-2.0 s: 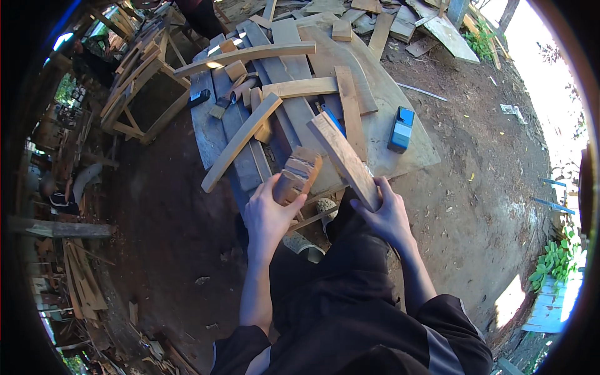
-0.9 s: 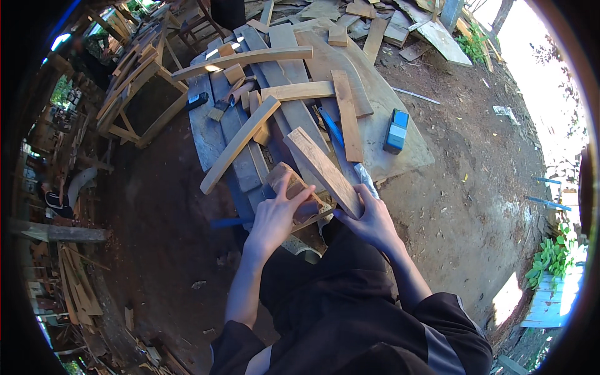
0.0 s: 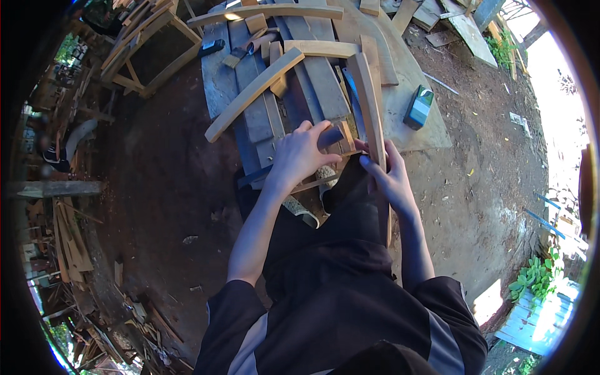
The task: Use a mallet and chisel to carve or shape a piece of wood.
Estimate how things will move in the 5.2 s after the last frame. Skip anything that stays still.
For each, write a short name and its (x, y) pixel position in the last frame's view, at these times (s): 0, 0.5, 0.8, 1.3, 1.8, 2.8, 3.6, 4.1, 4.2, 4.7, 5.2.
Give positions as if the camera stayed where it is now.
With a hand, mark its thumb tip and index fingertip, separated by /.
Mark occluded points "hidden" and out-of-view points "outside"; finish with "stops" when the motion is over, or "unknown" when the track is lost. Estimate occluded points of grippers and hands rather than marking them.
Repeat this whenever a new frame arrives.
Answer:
curved wooden stick mallet: (375, 141) (370, 142) (373, 138) (371, 137) (372, 139) (374, 141) (381, 147) (519, 130) (522, 125) (507, 116) (475, 122)
chisel with dark wooden handle: (295, 156) (264, 128) (219, 129) (274, 163) (256, 119) (325, 66) (395, 96) (393, 88) (389, 83) (398, 99) (396, 98)
left hand: (336, 160)/(325, 123) (290, 122)/(277, 116) (252, 116)/(239, 111) (304, 162)/(297, 134) (289, 110)/(271, 111) (353, 48)/(343, 58) (435, 80)/(416, 71) (428, 71)/(410, 61) (425, 67)/(406, 56) (435, 89)/(421, 76) (431, 89)/(421, 80)
right hand: (364, 158)/(368, 144) (362, 155)/(362, 142) (363, 152)/(365, 144) (360, 147)/(364, 139) (362, 145)/(362, 137) (361, 148)/(360, 141) (378, 136)/(369, 142) (525, 104)/(520, 108) (526, 104)/(521, 110) (497, 120)/(495, 122) (464, 133)/(465, 130)

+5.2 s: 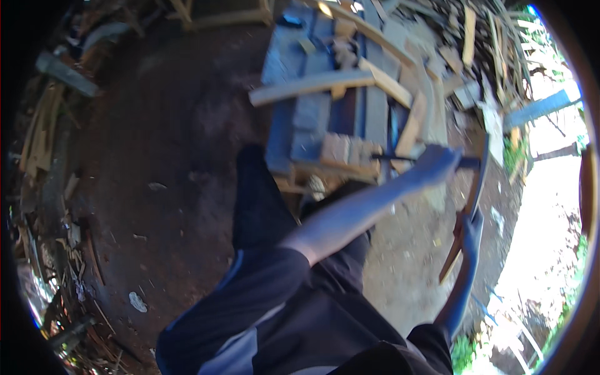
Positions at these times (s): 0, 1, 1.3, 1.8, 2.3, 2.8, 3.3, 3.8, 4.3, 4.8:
curved wooden stick mallet: (472, 208) (480, 222) (470, 217) (469, 214) (493, 214) (499, 213) (502, 203) (479, 222) (452, 211) (416, 221)
chisel with dark wooden handle: (427, 160) (425, 162) (426, 161) (426, 159) (429, 158) (428, 153) (425, 154) (425, 166) (423, 168) (428, 173)
left hand: (457, 167)/(454, 157) (459, 173)/(454, 158) (463, 172)/(457, 154) (462, 166)/(454, 149) (464, 163)/(455, 148) (466, 154)/(454, 140) (461, 158)/(454, 142) (455, 178)/(454, 164) (454, 175)/(449, 162) (463, 180)/(456, 168)
right hand: (459, 212)/(461, 210) (479, 214)/(475, 218) (464, 211)/(463, 213) (463, 210)/(462, 211) (489, 205)/(486, 203) (495, 204)/(492, 203) (499, 191)/(495, 195) (473, 212)/(472, 217) (443, 205)/(443, 209) (415, 201)/(418, 195)

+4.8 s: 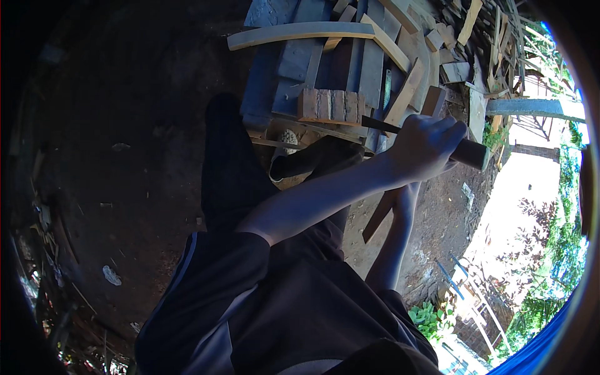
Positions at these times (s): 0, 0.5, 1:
curved wooden stick mallet: (398, 183) (402, 180) (481, 166)
chisel with dark wooden handle: (425, 139) (421, 128) (420, 120)
left hand: (461, 153)/(459, 141) (454, 138)/(452, 120) (457, 130)/(451, 112)
right hand: (399, 163)/(401, 156) (399, 168)/(399, 164) (464, 172)/(462, 177)

